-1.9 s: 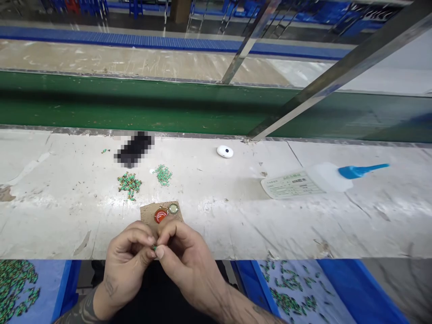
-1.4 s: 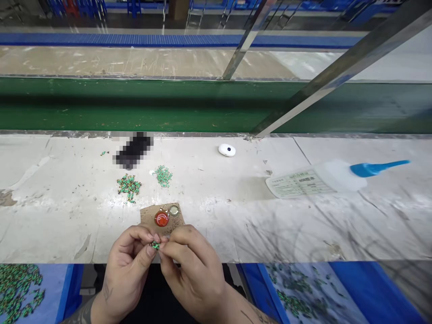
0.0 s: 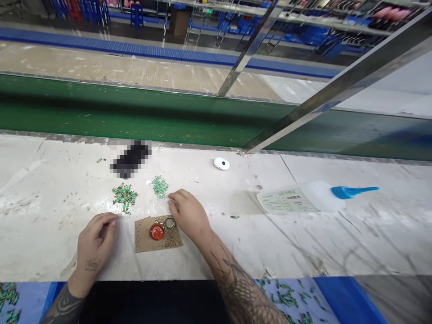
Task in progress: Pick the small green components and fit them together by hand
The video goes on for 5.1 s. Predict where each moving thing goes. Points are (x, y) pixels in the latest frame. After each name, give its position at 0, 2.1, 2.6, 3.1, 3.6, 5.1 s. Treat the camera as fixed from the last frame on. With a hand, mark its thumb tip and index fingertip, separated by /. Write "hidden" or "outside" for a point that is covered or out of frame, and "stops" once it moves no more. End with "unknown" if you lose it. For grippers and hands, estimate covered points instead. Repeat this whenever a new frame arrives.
tiny light green insert: hidden hidden hidden (156, 231) (153, 236) (169, 245)
right hand: (174, 200)/(170, 199) (158, 197)/(158, 193) (172, 187)/(168, 187) (162, 237)/(157, 240) (160, 240)/(150, 244) (176, 245)/(174, 252)

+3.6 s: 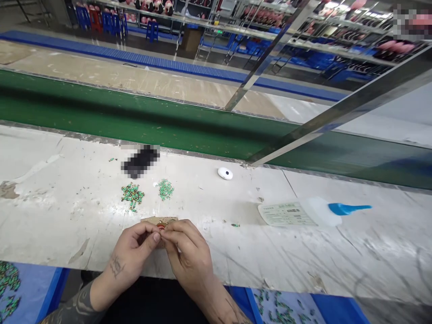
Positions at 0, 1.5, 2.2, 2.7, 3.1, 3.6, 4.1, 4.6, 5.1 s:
green and orange lure-shaped component: hidden hidden (131, 216) (135, 222) (136, 225) (157, 252) (159, 261) stops
tiny light green insert: (161, 230) (173, 244) (168, 235) (167, 235) (170, 236) (163, 253) hidden hidden hidden
left hand: (162, 232)/(163, 238) (130, 211)/(139, 208) (131, 217)/(134, 212) (134, 220)/(135, 219) (136, 222)/(138, 219) (158, 253)/(159, 247) (161, 261)/(160, 256) (161, 261)/(161, 256) (161, 259)/(170, 256)
right hand: (167, 235)/(159, 236) (179, 244)/(177, 250) (174, 235)/(172, 240) (173, 234)/(172, 241) (176, 236)/(175, 241) (167, 253)/(164, 257) (166, 257)/(164, 263) (166, 256)/(162, 264) (166, 260)/(160, 263)

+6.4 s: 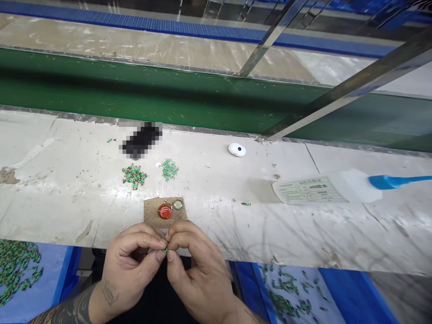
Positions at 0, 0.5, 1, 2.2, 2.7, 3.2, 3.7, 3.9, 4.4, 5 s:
green and orange lure-shaped component: (165, 250) (164, 251) (165, 250) (167, 245) (169, 251) hidden hidden hidden (164, 237) (161, 236)
left hand: (165, 248)/(167, 251) (161, 252)/(164, 252) (163, 250)/(165, 248) (168, 246)/(166, 242) (171, 253)/(171, 254) (166, 257)/(181, 264) (166, 260)/(172, 276) (167, 253)/(168, 255) (168, 237)/(162, 231) (167, 239)/(160, 235)
right hand: (172, 247)/(168, 254) (172, 251)/(166, 257) (175, 248)/(169, 252) (173, 245)/(170, 242) (168, 250)/(170, 250) (167, 259)/(169, 259) (164, 262)/(174, 264) (164, 254)/(172, 255) (168, 244)/(168, 242) (167, 245)/(166, 244)

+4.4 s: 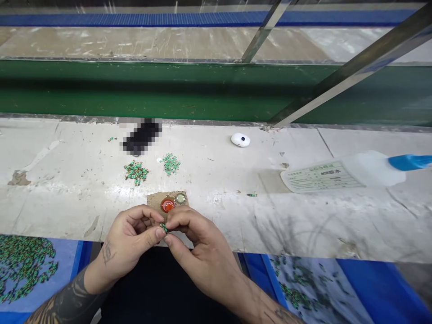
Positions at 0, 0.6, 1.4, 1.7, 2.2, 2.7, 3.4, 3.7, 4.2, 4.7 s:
green and orange lure-shaped component: (163, 228) (160, 227) (165, 234) (167, 234) (169, 235) (169, 239) (165, 232) (166, 233) (183, 222) hidden
left hand: (167, 227)/(162, 222) (166, 230)/(160, 227) (167, 234)/(166, 231) (167, 234)/(168, 231) (171, 236)/(172, 234) (171, 237)/(174, 243) (167, 231)/(167, 227) (165, 228)/(169, 226) (155, 221)/(159, 215) (123, 195)/(123, 193)
right hand: (168, 235)/(167, 232) (166, 235)/(165, 234) (166, 233)/(161, 223) (162, 231)/(163, 237) (164, 233)/(166, 239) (163, 238)/(166, 240) (164, 232)/(161, 235) (167, 236)/(165, 236) (188, 225)/(186, 225) (226, 189)/(223, 184)

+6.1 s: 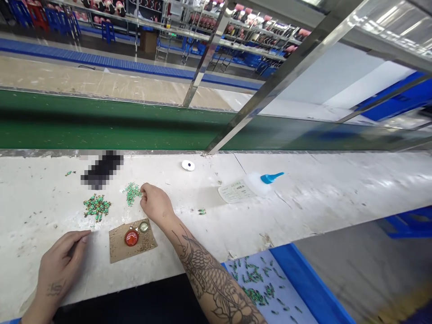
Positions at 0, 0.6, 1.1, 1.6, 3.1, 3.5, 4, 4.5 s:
tiny light green insert: hidden hidden (136, 197) (123, 234) (142, 245) (139, 244) stops
left hand: (87, 239)/(89, 235) (96, 239)/(97, 234) (98, 242)/(103, 238) (119, 241)/(126, 240) (92, 222)/(96, 220) (92, 223)/(96, 222) (97, 220)/(99, 222) (85, 223)/(92, 219)
right hand: (146, 197)/(140, 192) (144, 193)/(140, 195) (141, 198)/(135, 198) (124, 233)/(128, 232) (147, 244)/(144, 247) (145, 242)/(141, 246) (144, 241)/(140, 245) (143, 240)/(138, 244)

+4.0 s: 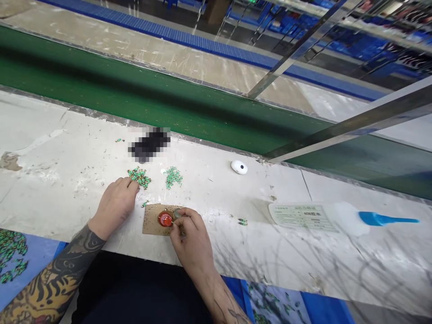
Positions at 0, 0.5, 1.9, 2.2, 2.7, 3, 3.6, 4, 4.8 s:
tiny light green insert: (171, 223) (172, 223) (173, 240) (166, 246) hidden hidden hidden hidden hidden
green and orange lure-shaped component: hidden (132, 190) (155, 234) (160, 242) (162, 242) (161, 243) (161, 243) (162, 247) (165, 250)
left hand: (137, 189)/(136, 192) (131, 189)/(136, 187) (161, 240)/(160, 230) (164, 243)/(160, 236) (165, 248)/(159, 238) (164, 247)/(159, 239) (166, 249)/(161, 242) (165, 254)/(164, 246) (166, 255)/(164, 257)
right hand: (178, 224)/(174, 227) (178, 223)/(173, 225) (177, 242)/(175, 244) (171, 245)/(168, 249) (170, 243)/(165, 247) (167, 245)/(163, 248) (166, 248)/(159, 250) (170, 250)/(166, 251) (170, 264)/(159, 265)

